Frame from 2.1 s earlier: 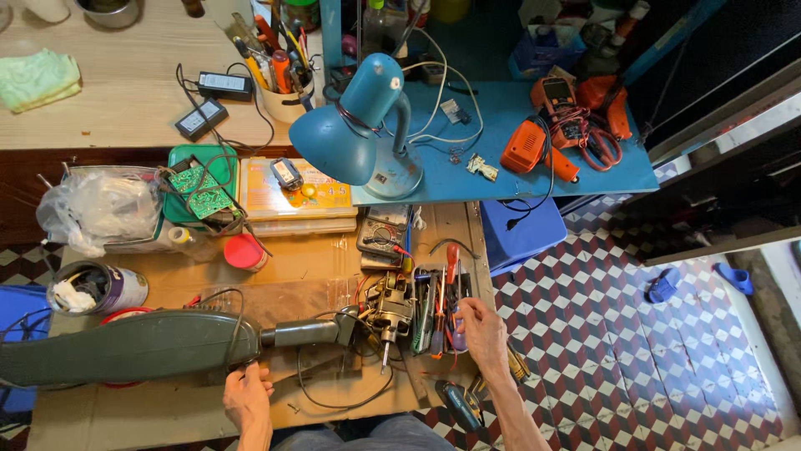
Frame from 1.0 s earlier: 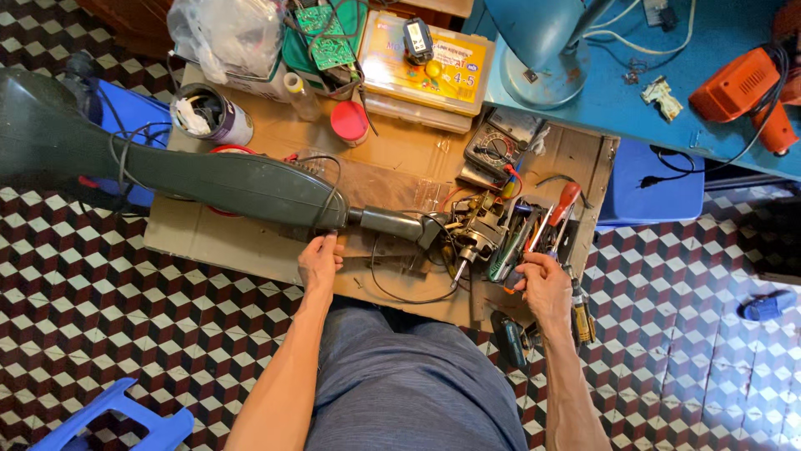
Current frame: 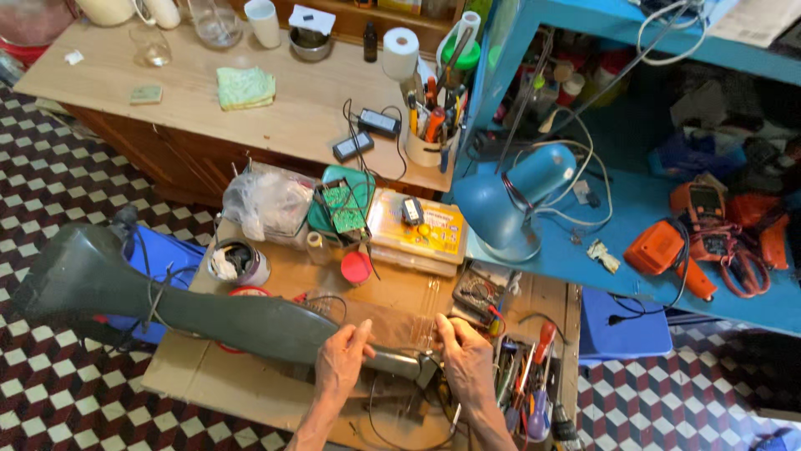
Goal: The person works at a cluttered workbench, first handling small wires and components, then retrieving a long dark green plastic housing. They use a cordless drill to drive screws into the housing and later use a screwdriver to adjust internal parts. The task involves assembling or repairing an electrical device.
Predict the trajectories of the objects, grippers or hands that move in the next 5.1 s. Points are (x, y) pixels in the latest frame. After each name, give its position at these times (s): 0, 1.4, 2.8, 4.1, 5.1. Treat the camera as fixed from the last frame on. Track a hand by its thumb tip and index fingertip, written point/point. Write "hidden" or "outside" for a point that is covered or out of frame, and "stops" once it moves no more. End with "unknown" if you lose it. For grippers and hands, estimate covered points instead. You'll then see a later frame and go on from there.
blue-handled pliers: hidden (436, 142) (331, 433) (331, 408) (332, 412)
right hand: (443, 320)/(442, 322) (428, 137)/(438, 132) outside/(312, 449) (319, 415)/(316, 414) (320, 418)/(316, 415)

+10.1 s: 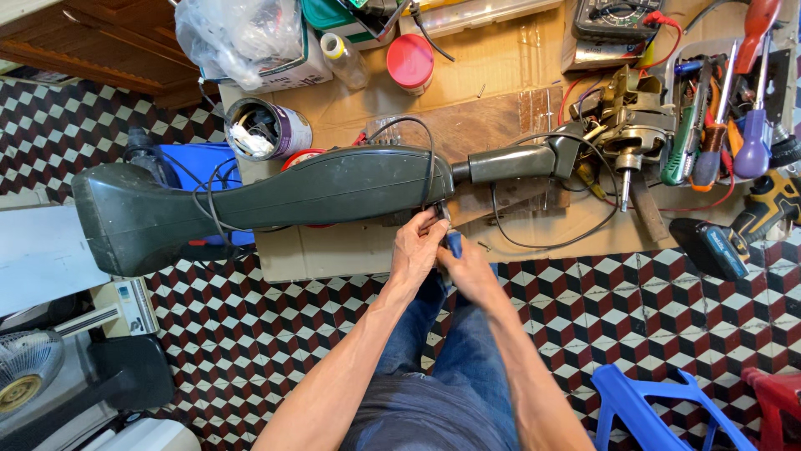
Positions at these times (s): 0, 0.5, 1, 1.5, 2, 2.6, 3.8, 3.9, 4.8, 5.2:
blue-handled pliers: (451, 238) (453, 244) (448, 240) (544, 316) (531, 305) (661, 254) (727, 94) stops
long dark green fan stand housing: (264, 203) (264, 203) (264, 203) (264, 203) (264, 203) (264, 203) (261, 205) (260, 205) (246, 202) (238, 194)
left hand: (445, 223)/(441, 210) (443, 223)/(436, 211) (439, 217)/(441, 211) (438, 206)/(446, 206) (444, 203)/(453, 203) (437, 201)/(450, 199) (414, 208)/(404, 221) (402, 197)/(396, 213) (359, 175)/(373, 181) (353, 166)/(370, 178)
right hand: (439, 249)/(441, 246) (452, 239)/(434, 247) (440, 249)/(468, 227) (526, 324)/(538, 319) (514, 311)/(521, 312) (647, 254)/(624, 270) (479, 190)/(471, 155) (472, 191)/(467, 161) (474, 184)/(467, 162) (470, 183)/(462, 159)

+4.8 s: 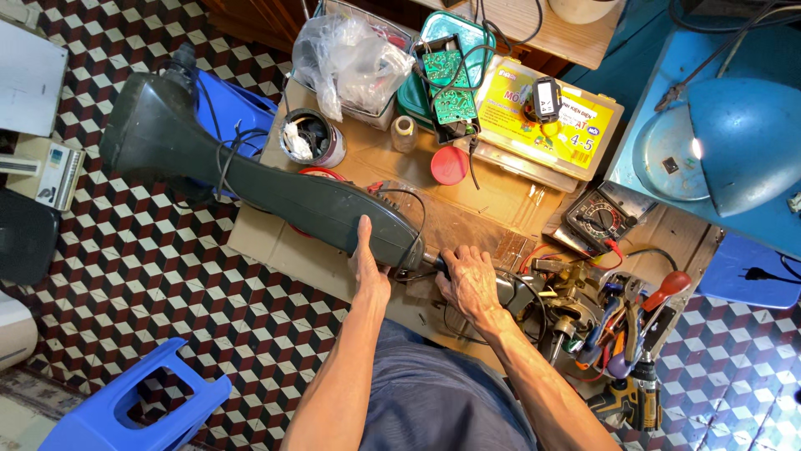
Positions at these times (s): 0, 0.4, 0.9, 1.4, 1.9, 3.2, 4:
metal fan motor with dark green neck: (561, 304) (561, 307) (542, 313) (541, 309) (541, 304) stops
left hand: (364, 221)/(368, 224) (365, 215)/(368, 222) (355, 218)/(364, 218) (334, 222)/(343, 224) (325, 214)/(336, 217) (377, 234)/(386, 234) (380, 233)/(389, 236)
right hand: (442, 277)/(446, 258) (440, 276)/(444, 256) (433, 284)/(440, 262) (417, 293)/(414, 277) (411, 284)/(419, 263) (419, 279)/(423, 252) (424, 278)/(432, 257)

